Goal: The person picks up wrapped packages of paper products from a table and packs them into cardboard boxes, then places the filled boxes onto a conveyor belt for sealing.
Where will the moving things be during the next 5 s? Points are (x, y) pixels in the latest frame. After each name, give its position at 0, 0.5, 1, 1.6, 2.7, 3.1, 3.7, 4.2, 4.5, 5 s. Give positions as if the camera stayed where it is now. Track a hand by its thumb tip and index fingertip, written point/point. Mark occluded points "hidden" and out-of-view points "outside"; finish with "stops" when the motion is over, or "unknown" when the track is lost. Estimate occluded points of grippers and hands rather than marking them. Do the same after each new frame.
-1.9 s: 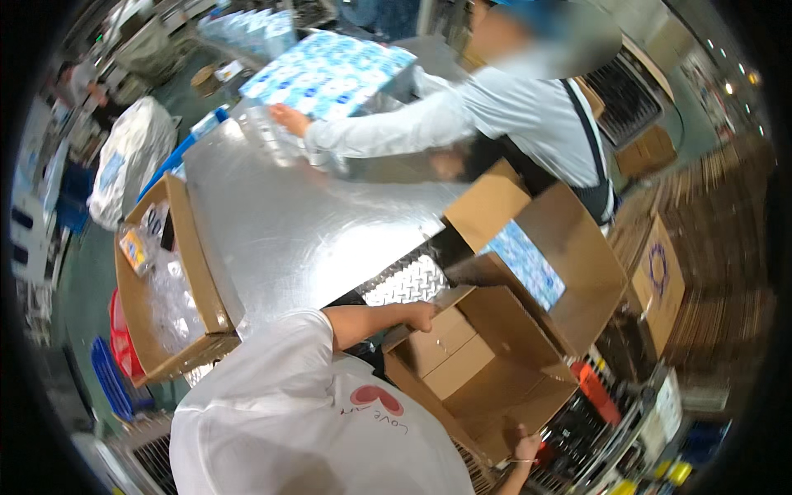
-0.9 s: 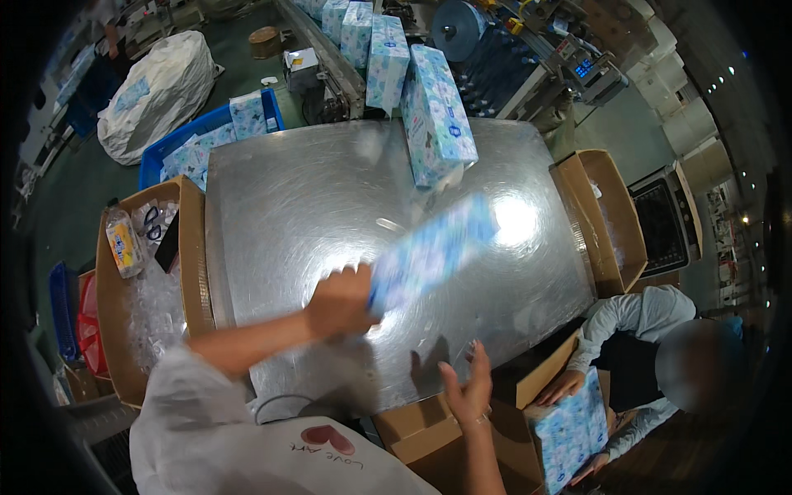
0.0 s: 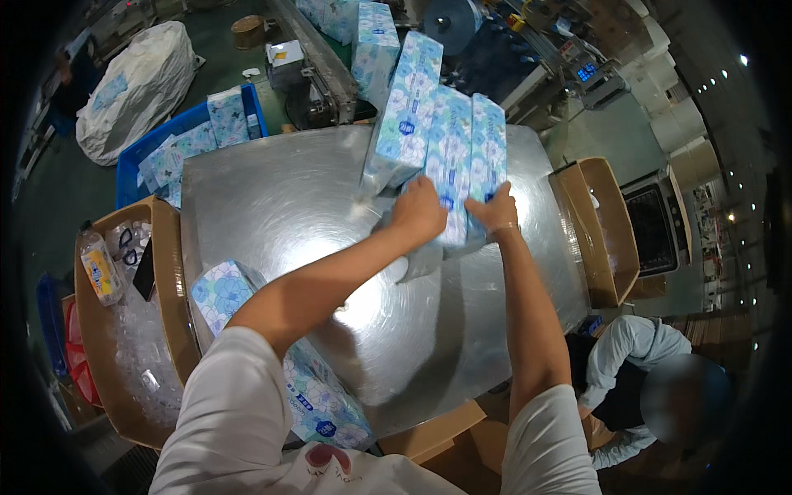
blue floral tissue pack: (282, 359) (270, 357) (312, 330) (403, 484) (362, 463) (389, 463) outside hidden hidden hidden
pair of blue floral tissue packs: (464, 167) (403, 351) (415, 358) (470, 490) (435, 462) stops
blue floral tissue pack: hidden hidden hidden hidden hidden hidden (435, 237) (427, 233) (346, 335) (452, 440)
left hand: (444, 209)/(425, 188) (225, 327)/(188, 294) (284, 317)/(312, 305) outside/(410, 492) (405, 477)/(382, 451) (352, 443)/(357, 432) (335, 372)/(334, 356) (218, 373)/(213, 375) (226, 385)/(221, 387) (231, 384)/(228, 385)
right hand: (464, 205)/(504, 186) (441, 375)/(445, 342) (457, 358)/(438, 321) outside/(488, 465) (385, 463)/(383, 476) (420, 464)/(413, 468) (452, 415)/(448, 411) (379, 219)/(401, 207) (350, 377)/(355, 339) (471, 484)/(515, 440)

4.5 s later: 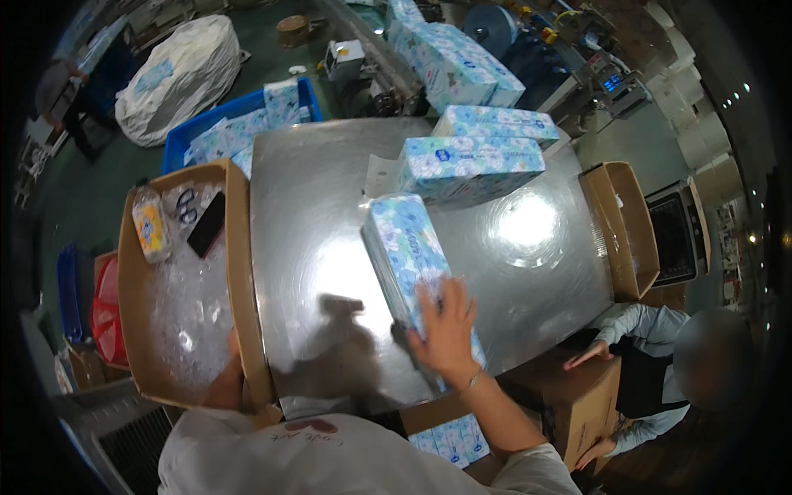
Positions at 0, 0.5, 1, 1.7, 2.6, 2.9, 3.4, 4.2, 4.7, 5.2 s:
blue floral tissue pack: (421, 278) (504, 381) (489, 467) (514, 453) (504, 475) (496, 471) (481, 428) (398, 219) (398, 225) (373, 260)
pair of blue floral tissue packs: hidden hidden hidden hidden hidden hidden (467, 168) (467, 168) (456, 199) (448, 252)
left hand: (265, 348)/(259, 350) (273, 345)/(268, 346) (204, 307)/(201, 308) (174, 300)/(177, 301) (471, 482)/(502, 450) (456, 471)/(479, 441) (421, 467)/(427, 437) (401, 265)/(437, 237) (483, 214)/(471, 205) (382, 204)/(356, 169)
right hand: (410, 328)/(423, 288) (510, 446)/(555, 399) outside/(527, 493) outside/(532, 476) (487, 477)/(507, 465) outside/(546, 469) (494, 484)/(531, 457) (503, 299)/(509, 285) (494, 182)/(504, 190) (478, 242)/(471, 235)

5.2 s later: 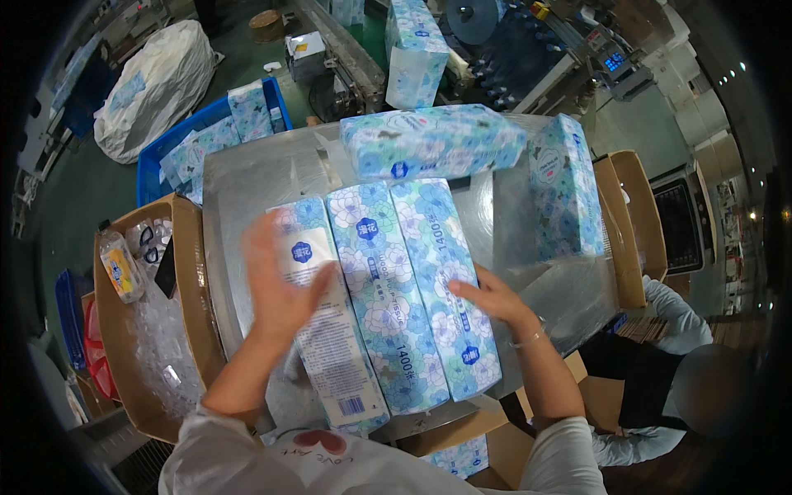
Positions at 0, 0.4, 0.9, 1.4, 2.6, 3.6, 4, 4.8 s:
cardboard box: (470, 452) (470, 452) (470, 452) (470, 452) (465, 478) (481, 485) outside outside
blue floral tissue pack: (328, 309) (320, 337) (418, 442) outside (428, 484) hidden hidden hidden
pair of blue floral tissue packs: (415, 295) (429, 331) (586, 491) (489, 481) (472, 461) hidden hidden hidden
left hand: (321, 258)/(283, 220) (314, 362)/(317, 320) (397, 489)/(406, 479) (441, 491)/(485, 468) (446, 435)/(460, 408) (464, 470)/(486, 439) (459, 484)/(460, 462) (428, 447)/(419, 443)
right hand: (449, 282)/(443, 265) (489, 355)/(467, 308) outside (479, 485)/(507, 469) outside outside (520, 484)/(528, 482) outside

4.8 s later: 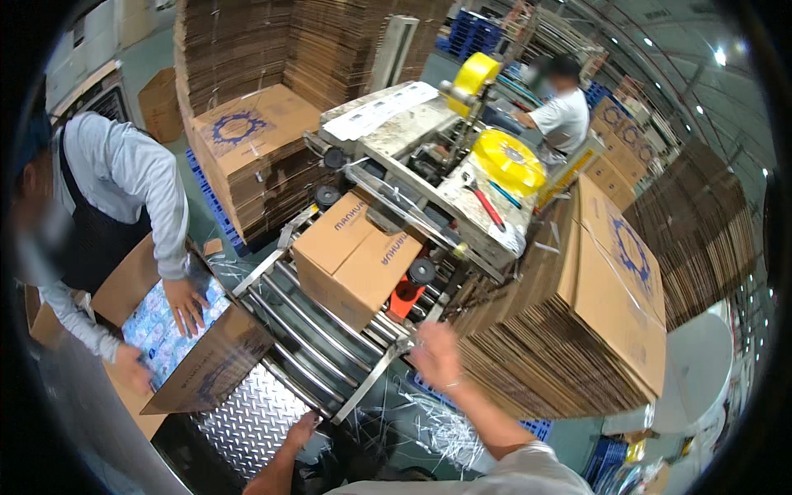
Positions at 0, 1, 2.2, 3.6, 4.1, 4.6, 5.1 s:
cardboard box: (621, 272) (636, 282) (680, 345) (245, 480) (254, 468) (261, 453) (253, 399)
left hand: (308, 416)/(309, 426) (279, 446)/(276, 444) (212, 445)/(123, 378) outside/(123, 469) outside/(273, 472) (202, 458)/(175, 446) (186, 458)/(194, 453)
right hand: (416, 350)/(416, 335) (594, 324)/(595, 309) unknown

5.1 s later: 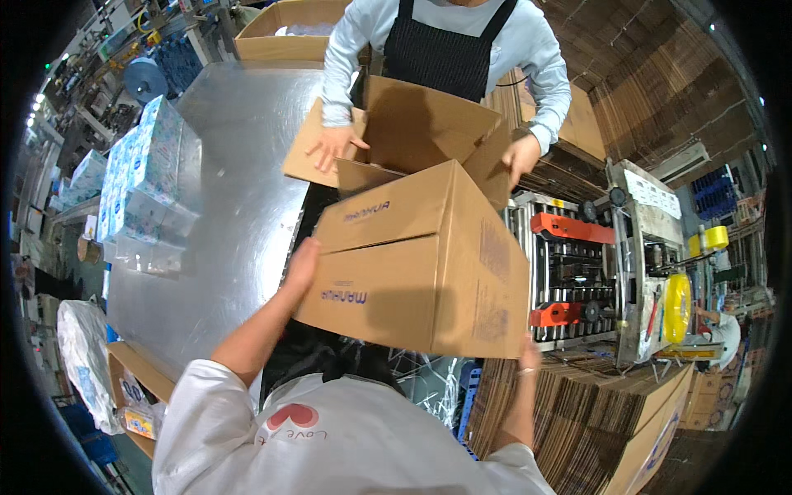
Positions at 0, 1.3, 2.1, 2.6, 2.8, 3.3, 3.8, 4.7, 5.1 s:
cardboard box: (418, 266) (398, 269) (386, 251) (386, 251) (405, 275) (381, 275) (355, 273) (284, 255) (284, 255)
small clear plastic piece: hidden hidden hidden (177, 388) (186, 302) (402, 279) (402, 279) hidden hidden
pair of blue floral tissue packs: hidden hidden hidden (161, 148) (161, 148) (161, 148) (161, 148) (220, 164) (201, 309)
left hand: (312, 244)/(317, 247) (274, 261)/(281, 256) (235, 383)/(239, 389) (154, 403)/(158, 401) (141, 336)/(147, 334) (375, 311)/(367, 295) (226, 208)/(220, 193) (193, 225)/(173, 209) (199, 337)/(196, 339)
right hand: (523, 338)/(519, 339) (463, 289)/(467, 278) (269, 107)/(260, 127) (432, 218)/(433, 207) (478, 283)/(475, 270) (460, 299)/(461, 294) (455, 259)/(478, 228) (228, 186)/(237, 172) (187, 228)/(185, 205)

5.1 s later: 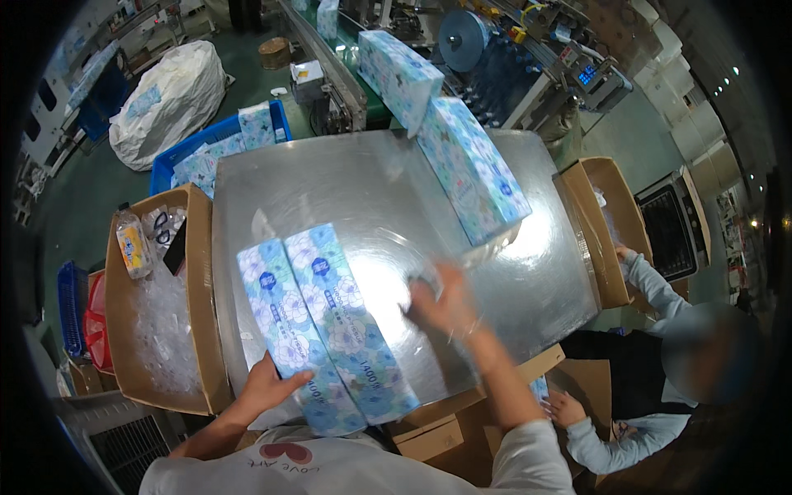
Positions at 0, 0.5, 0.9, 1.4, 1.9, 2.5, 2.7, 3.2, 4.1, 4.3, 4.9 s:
pair of blue floral tissue packs: (324, 328) (339, 318) (357, 332) outside (454, 474) (428, 449) (419, 443) stops
blue floral tissue pack: (473, 171) (419, 312) (440, 352) outside (475, 469) (463, 446) (463, 440) (465, 442) (457, 434) stops
pair of blue floral tissue packs: hidden hidden hidden hidden hidden hidden hidden (392, 158) (392, 158) (395, 144) (393, 221)
left hand: (308, 371)/(292, 346) (318, 328)/(321, 314) (310, 290)/(329, 288) (409, 467)/(419, 450) (387, 442)/(396, 424) (382, 432)/(387, 415) (378, 421)/(383, 405) (365, 380)/(369, 369) (405, 281)/(410, 252) (393, 153)/(379, 116) (369, 294)/(336, 234)
right hand: (412, 290)/(428, 260) (418, 358)/(441, 302) (441, 339)/(427, 323) outside (435, 493)/(465, 469) (416, 441)/(450, 430) (417, 415)/(452, 407) (451, 466)/(474, 450) (406, 411)/(420, 411) (423, 439)/(436, 428) (407, 270)/(413, 260)

